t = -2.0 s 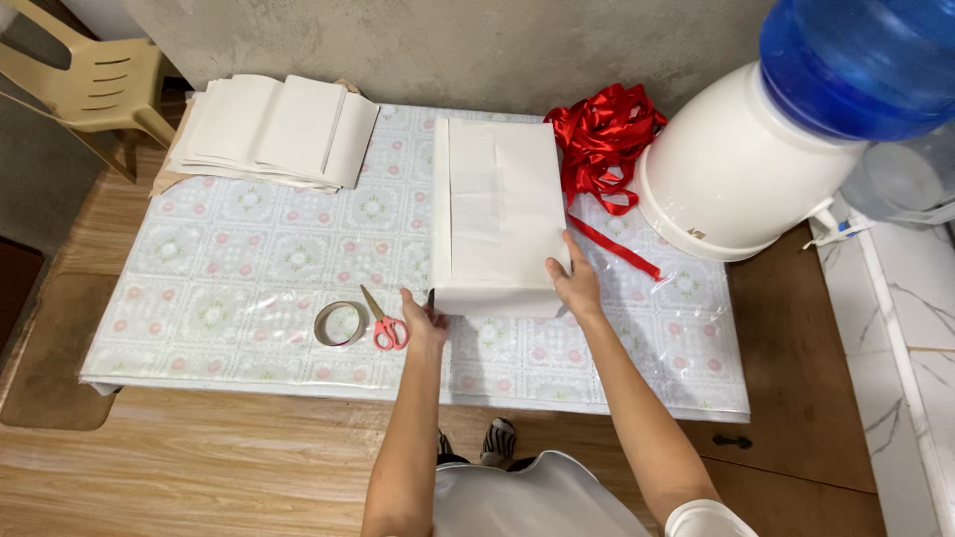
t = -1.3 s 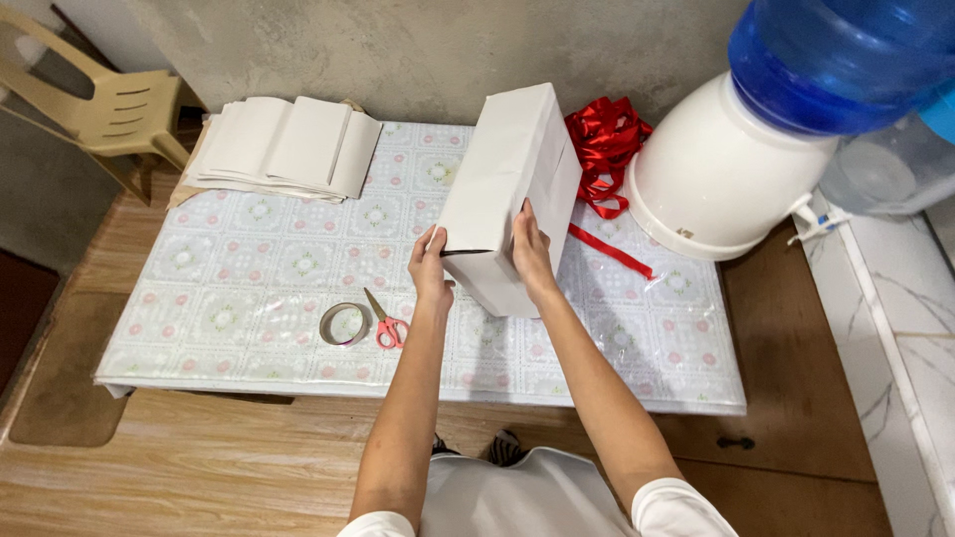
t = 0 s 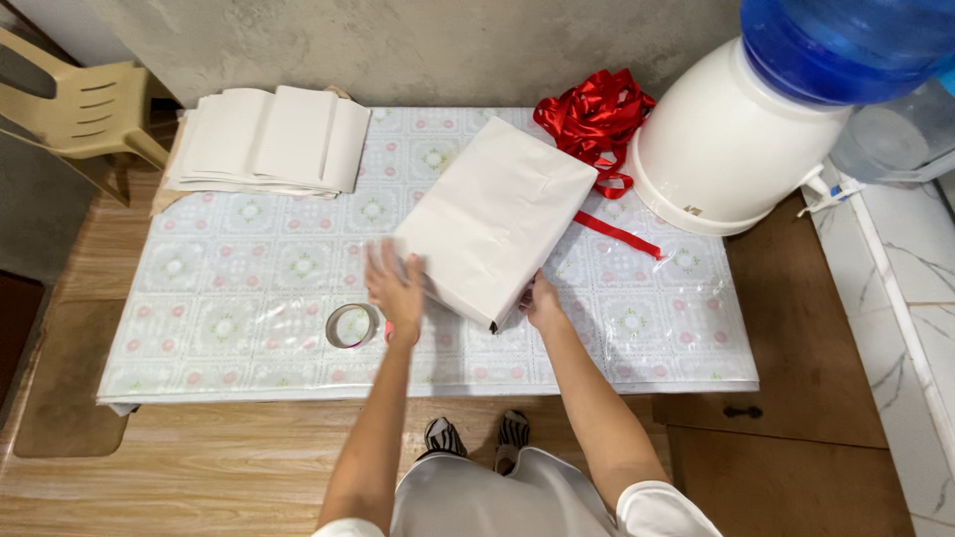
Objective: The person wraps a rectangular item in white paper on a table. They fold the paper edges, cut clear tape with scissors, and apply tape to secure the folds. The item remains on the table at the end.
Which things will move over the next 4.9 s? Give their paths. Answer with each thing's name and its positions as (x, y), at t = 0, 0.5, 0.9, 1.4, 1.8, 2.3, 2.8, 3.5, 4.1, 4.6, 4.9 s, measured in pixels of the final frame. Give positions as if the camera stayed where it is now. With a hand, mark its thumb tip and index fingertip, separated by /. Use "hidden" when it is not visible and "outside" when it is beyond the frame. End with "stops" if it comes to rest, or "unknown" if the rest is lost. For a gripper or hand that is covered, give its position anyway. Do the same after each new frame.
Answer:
box wrapped in white paper: (495, 221) (488, 223) (485, 227) (485, 227) (483, 216) (478, 222) (477, 213) stops
left hand: (420, 259)/(387, 242) (403, 248)/(386, 239) (410, 271)/(411, 289) (416, 264)/(424, 268) (410, 289)/(414, 264) (416, 312)/(415, 268) (447, 315)/(405, 287) (422, 310)/(419, 302) (433, 310)/(425, 306) (427, 306)/(420, 302) (426, 307)/(420, 303)
right hand: (537, 264)/(518, 275) (522, 258)/(557, 238) (542, 244)/(553, 214) (532, 238)/(546, 214) (550, 249)/(559, 240) (537, 270)/(545, 258) (519, 309)/(555, 265) (543, 299)/(551, 295) stops

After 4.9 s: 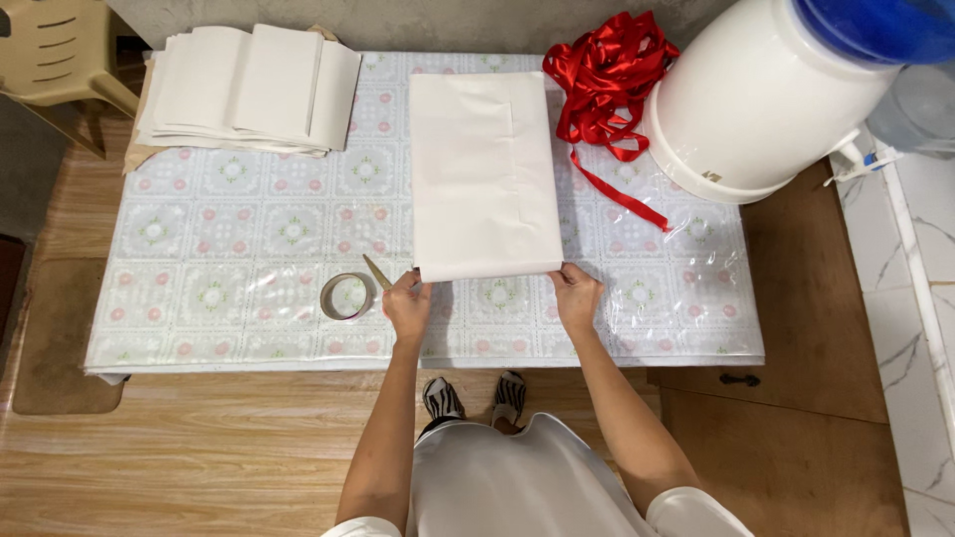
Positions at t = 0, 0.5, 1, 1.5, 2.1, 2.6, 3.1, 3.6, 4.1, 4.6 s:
roll of clear tape: (348, 295) (348, 295) (348, 295) (348, 295) (348, 295) (348, 295) (348, 295) (348, 295) (344, 299) (347, 269)
left hand: (428, 278)/(422, 273) (428, 277)/(416, 279) (440, 271)/(434, 251) (436, 270)/(448, 259) (445, 273)/(452, 264) (459, 269)/(466, 255) (447, 272)/(461, 261) (445, 287)/(455, 269) (352, 338)/(340, 315) (338, 295)/(329, 288)
right hand: (550, 269)/(556, 265) (534, 272)/(558, 230) (534, 268)/(558, 233) (536, 260)/(516, 253) (513, 271)/(508, 261) (499, 278)/(490, 256) (502, 268)/(491, 267) (480, 286)/(474, 281) (390, 316)/(379, 316) (376, 258)/(367, 268)

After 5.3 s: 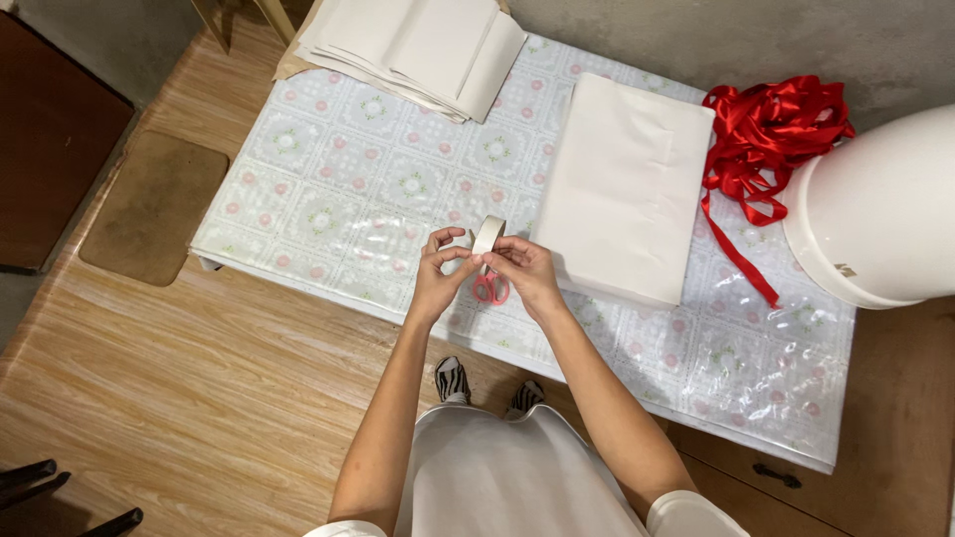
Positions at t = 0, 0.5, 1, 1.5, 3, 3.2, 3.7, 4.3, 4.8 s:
roll of clear tape: (486, 239) (520, 239) (534, 249) (541, 286) (554, 290) (552, 296) (557, 303) stops
left hand: (481, 262)/(478, 258) (510, 277)/(506, 263) (524, 287)/(520, 275) (530, 300)/(528, 295) (533, 288)/(534, 279) (540, 295)/(531, 291) (535, 303)/(544, 289) (540, 304)/(542, 295) (559, 310)/(561, 301)
right hand: (490, 257)/(489, 249) (538, 249)/(528, 257) (537, 271)/(539, 268) (560, 257)/(566, 270) (570, 288)/(570, 284) (559, 296)/(557, 290) (578, 307)/(567, 297) (585, 307)/(578, 303) (565, 308)/(563, 304)

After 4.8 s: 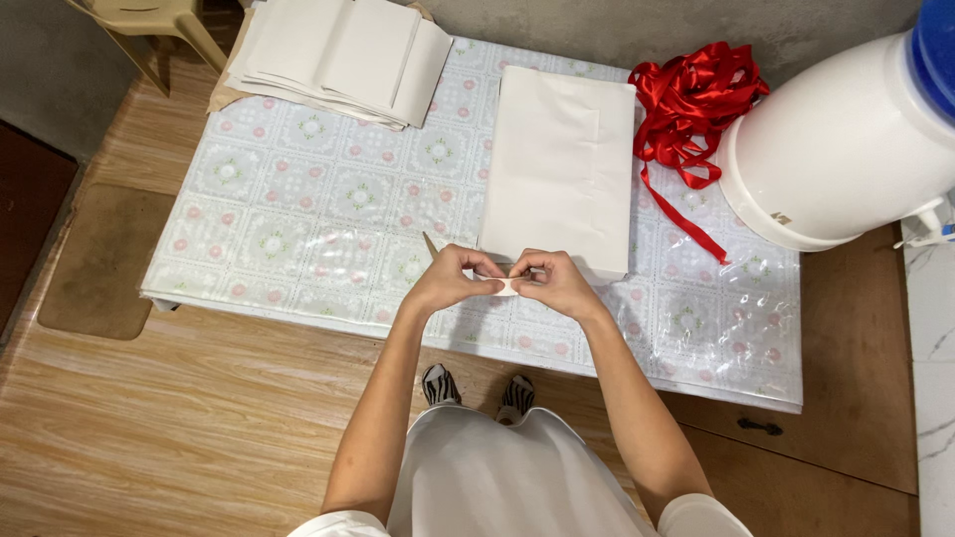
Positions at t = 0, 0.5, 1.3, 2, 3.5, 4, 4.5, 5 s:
roll of clear tape: (506, 283) (508, 287) (513, 293) (517, 281) (514, 266) stops
left hand: (504, 287)/(505, 278) (497, 289)/(497, 277) (509, 297)/(501, 294) (508, 285)/(508, 279) (512, 276)/(510, 268) (509, 275)/(508, 266) (506, 271)/(506, 265) (506, 264)/(507, 258)
right hand: (513, 286)/(510, 282) (523, 295)/(516, 282) (522, 293)/(518, 289) (527, 281)/(523, 279) (531, 274)/(523, 263) (526, 272)/(520, 263) stops

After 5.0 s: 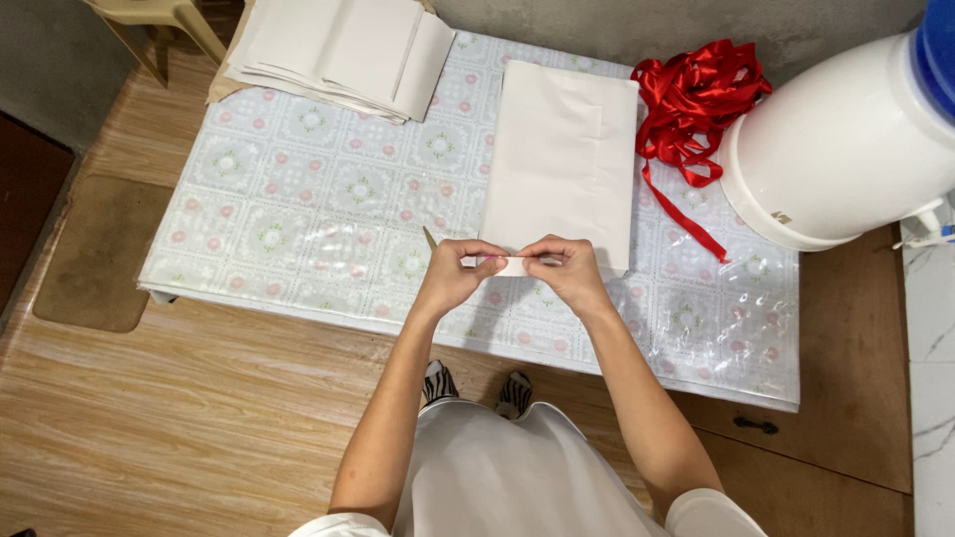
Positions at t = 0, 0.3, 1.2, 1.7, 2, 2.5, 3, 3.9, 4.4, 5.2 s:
roll of clear tape: (510, 264) (512, 262) (498, 223) (498, 224) (503, 234) (497, 241) (478, 259) (470, 310) (434, 298) (428, 269)
left hand: (505, 261)/(505, 256) (510, 261)/(511, 256) (508, 253)/(509, 241) (508, 261)/(513, 250) (508, 255)/(507, 245) (501, 262)/(502, 253) (455, 250)/(462, 248) (413, 267)/(405, 256) (425, 277)/(412, 272) (394, 242)/(385, 224)
right hand: (525, 263)/(519, 255) (528, 261)/(520, 252) (532, 248)/(533, 232) (528, 248)/(531, 244) (533, 246)/(532, 243) (517, 259)/(520, 262) (536, 278)/(536, 278) (461, 271)/(461, 275) (438, 259)/(448, 269) (407, 291)/(416, 254)

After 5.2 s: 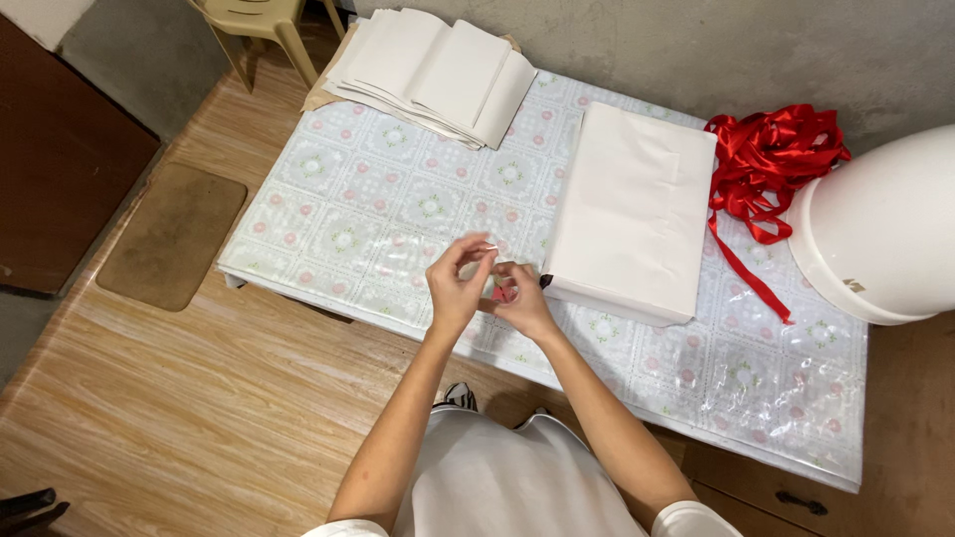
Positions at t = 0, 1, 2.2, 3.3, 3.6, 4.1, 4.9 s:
roll of clear tape: (503, 286) (518, 302) (515, 299) (498, 299) (495, 299) (475, 277) (473, 286)
pink-handled scissors: (501, 283) (501, 283) (501, 283) (501, 283) (501, 283) (500, 285) (511, 303)
left hand: (490, 254)/(486, 236) (458, 244)/(453, 238) (423, 239)/(408, 246) (486, 274)/(437, 207) (481, 268)/(434, 203) (466, 280)/(462, 212) (460, 266)/(438, 194)
right hand: (481, 304)/(493, 271) (501, 299)/(509, 310) (508, 292)/(515, 301) (503, 284)/(498, 286) (500, 284)/(496, 289) (515, 303)/(509, 284) (501, 330)/(518, 315)

